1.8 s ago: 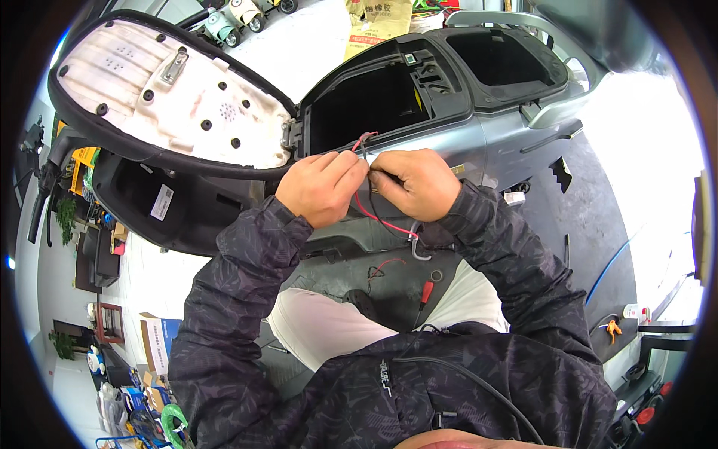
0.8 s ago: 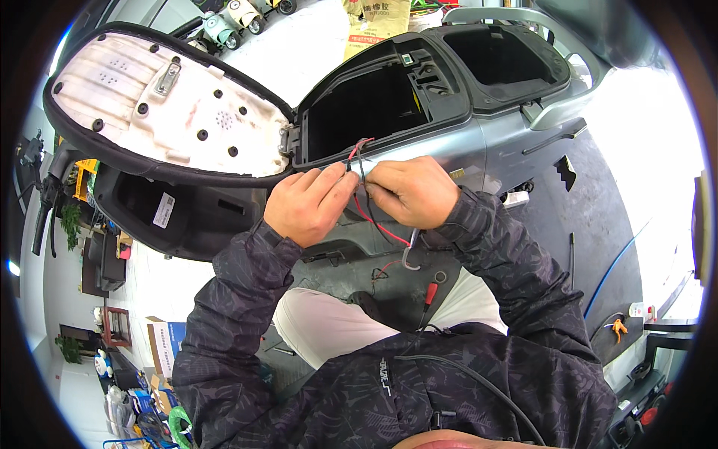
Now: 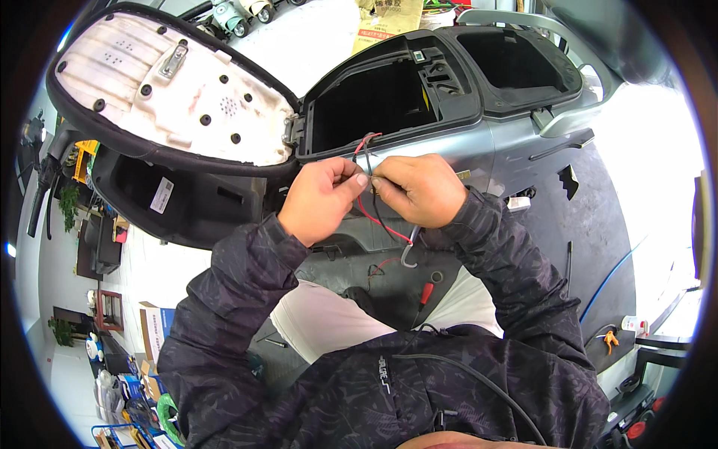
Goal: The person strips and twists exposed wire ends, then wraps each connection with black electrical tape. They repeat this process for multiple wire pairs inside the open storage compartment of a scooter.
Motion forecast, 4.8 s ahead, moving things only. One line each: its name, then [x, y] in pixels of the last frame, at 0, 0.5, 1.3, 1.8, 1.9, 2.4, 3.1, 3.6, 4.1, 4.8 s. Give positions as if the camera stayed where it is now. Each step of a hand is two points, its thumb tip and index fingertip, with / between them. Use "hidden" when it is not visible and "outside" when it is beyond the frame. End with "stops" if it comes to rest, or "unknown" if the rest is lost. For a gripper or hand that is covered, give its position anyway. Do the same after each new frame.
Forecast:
left hand: [364, 181]/[364, 186] [350, 191]/[356, 169] [368, 189]/[364, 184] [374, 182]/[374, 179] [375, 182]/[377, 175] [369, 173]/[382, 170] [367, 171]/[380, 163] [357, 167]/[371, 166] [336, 155]/[371, 162] [340, 163]/[364, 165]
right hand: [380, 186]/[385, 182] [379, 187]/[384, 183] [381, 185]/[391, 183] [386, 178]/[389, 184] [392, 174]/[392, 187] [388, 185]/[390, 178] [401, 163]/[404, 196] [367, 181]/[383, 187] [388, 183]/[382, 164] [364, 178]/[373, 199]

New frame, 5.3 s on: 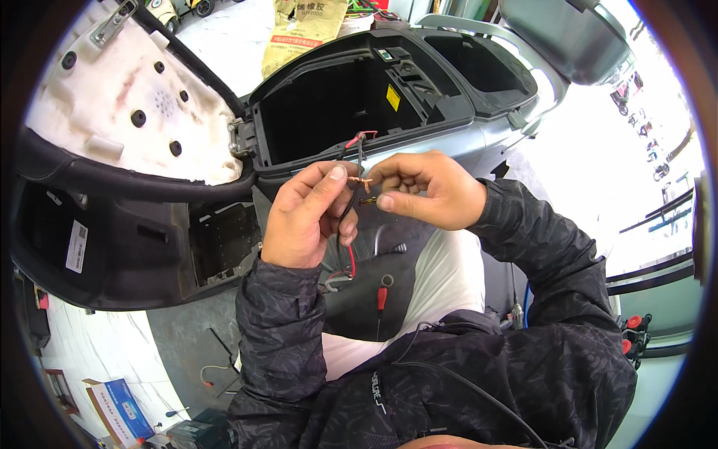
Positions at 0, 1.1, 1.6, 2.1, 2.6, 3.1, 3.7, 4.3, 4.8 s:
left hand: [334, 168]/[359, 170] [333, 173]/[353, 173] [330, 170]/[351, 175] [340, 174]/[350, 173] [343, 177]/[350, 173] [343, 176]/[350, 174] [342, 175]/[350, 180] [345, 174]/[352, 174] [349, 177]/[353, 177]
right hand: [379, 207]/[367, 182] [412, 255]/[439, 253] [415, 247]/[422, 255] [373, 181]/[363, 181] [368, 183]/[358, 183] [363, 188]/[352, 185] [362, 196]/[365, 185] [370, 168]/[359, 197] [368, 165]/[354, 191]

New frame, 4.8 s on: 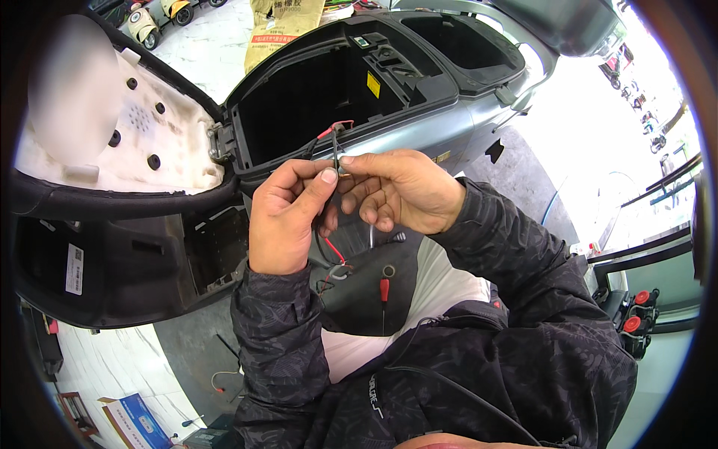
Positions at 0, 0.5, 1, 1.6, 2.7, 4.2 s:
red and black wires: [338, 175] [336, 174] [331, 177] [328, 179] [316, 174] [316, 183]
left hand: [329, 172]/[334, 170] [325, 172]/[330, 174] [320, 171]/[324, 174] [319, 171]/[324, 172] [309, 182]/[304, 158] [321, 190]/[312, 177]
right hand: [349, 156]/[338, 185] [345, 180]/[344, 176] [346, 156]/[341, 175] [342, 192]/[339, 181] [341, 185]/[328, 157] [336, 174]/[312, 169]

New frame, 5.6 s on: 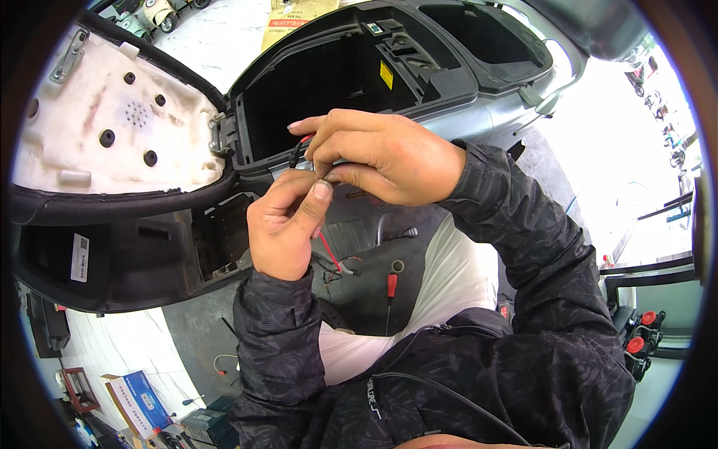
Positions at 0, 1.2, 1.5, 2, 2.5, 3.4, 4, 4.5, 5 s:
red and black wires: [324, 180] [323, 179] [328, 175] [325, 180] [336, 180] [325, 181] [319, 184] [320, 185] [307, 184]
left hand: [324, 185]/[332, 183] [306, 182]/[324, 178] [317, 175]/[334, 180] [311, 183]/[318, 188] [324, 182]/[346, 188] [319, 189]/[329, 181] [322, 193]/[321, 183] [322, 196]/[321, 193] [317, 187]/[304, 192]
right hand: [336, 177]/[326, 168] [347, 167]/[328, 165] [345, 156]/[323, 156] [349, 159]/[327, 162] [347, 159]/[325, 158] [340, 173]/[321, 162] [333, 173]/[323, 161] [332, 177]/[326, 165] [320, 177]/[316, 166]

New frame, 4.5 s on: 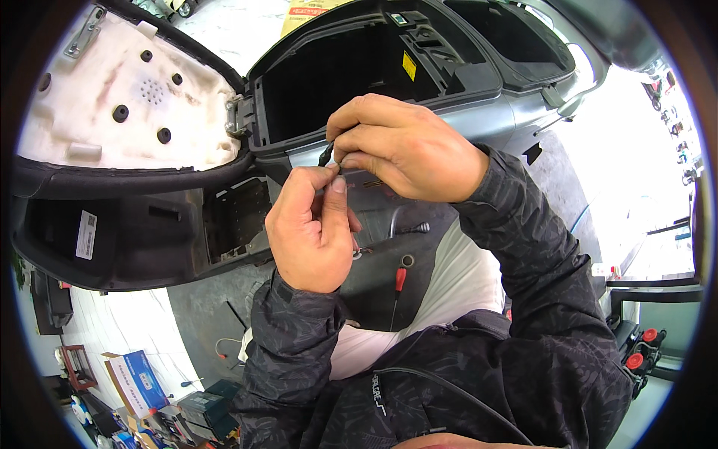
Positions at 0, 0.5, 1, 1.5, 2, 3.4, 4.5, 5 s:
red and black wires: [338, 171] [320, 169] [312, 162] [330, 179] [336, 161] stops
black electrical tape roll: [407, 260] [407, 260] [407, 260] [407, 260] [407, 260] [381, 234] [372, 209] [370, 213]
left hand: [339, 182]/[338, 179] [334, 172]/[321, 177] [327, 169]/[319, 177] [338, 182]/[340, 169] [345, 164]/[340, 160] [390, 284]/[371, 204] [383, 245]/[363, 185] [382, 244]/[366, 186]
right hand: [351, 164]/[346, 151] [339, 163]/[335, 150] [339, 141]/[324, 125] [411, 258]/[409, 257] [410, 243]/[412, 241] [397, 261]/[383, 210] [408, 234]/[410, 215] [407, 229]/[406, 216]

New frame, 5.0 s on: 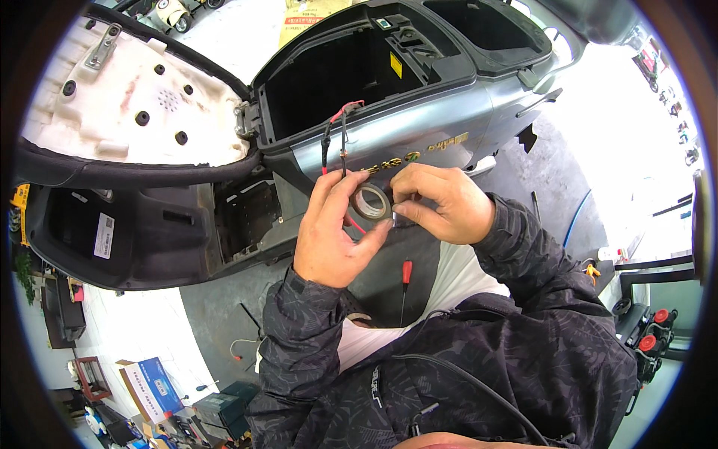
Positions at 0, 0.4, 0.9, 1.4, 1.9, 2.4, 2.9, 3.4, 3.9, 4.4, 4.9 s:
red and black wires: [343, 155] [343, 155] [343, 155] [343, 155] [343, 155] [343, 155] [336, 159] [335, 159] [334, 154] [333, 157] [325, 155]
black electrical tape roll: [371, 202] [343, 196] [369, 198] [364, 200] [368, 190] [383, 178] [368, 169] [364, 168] [361, 167] [359, 169] [335, 168]
left hand: [381, 226]/[363, 173] [361, 211]/[340, 171] [383, 217]/[361, 171] [377, 215]/[356, 174] [385, 204]/[357, 168] [386, 199]/[363, 166] [331, 176]/[329, 169] [326, 170]/[314, 165] [338, 180]/[332, 160] [334, 170]/[327, 163] [347, 172]/[327, 161]
right hand: [402, 210]/[400, 198] [418, 205]/[414, 190] [404, 202]/[399, 187] [402, 202]/[400, 190] [412, 190]/[411, 162] [400, 198]/[389, 162] [384, 182]/[365, 158] [370, 181]/[354, 154] [371, 179]/[356, 155] [364, 182]/[349, 157] [338, 135]/[323, 125]

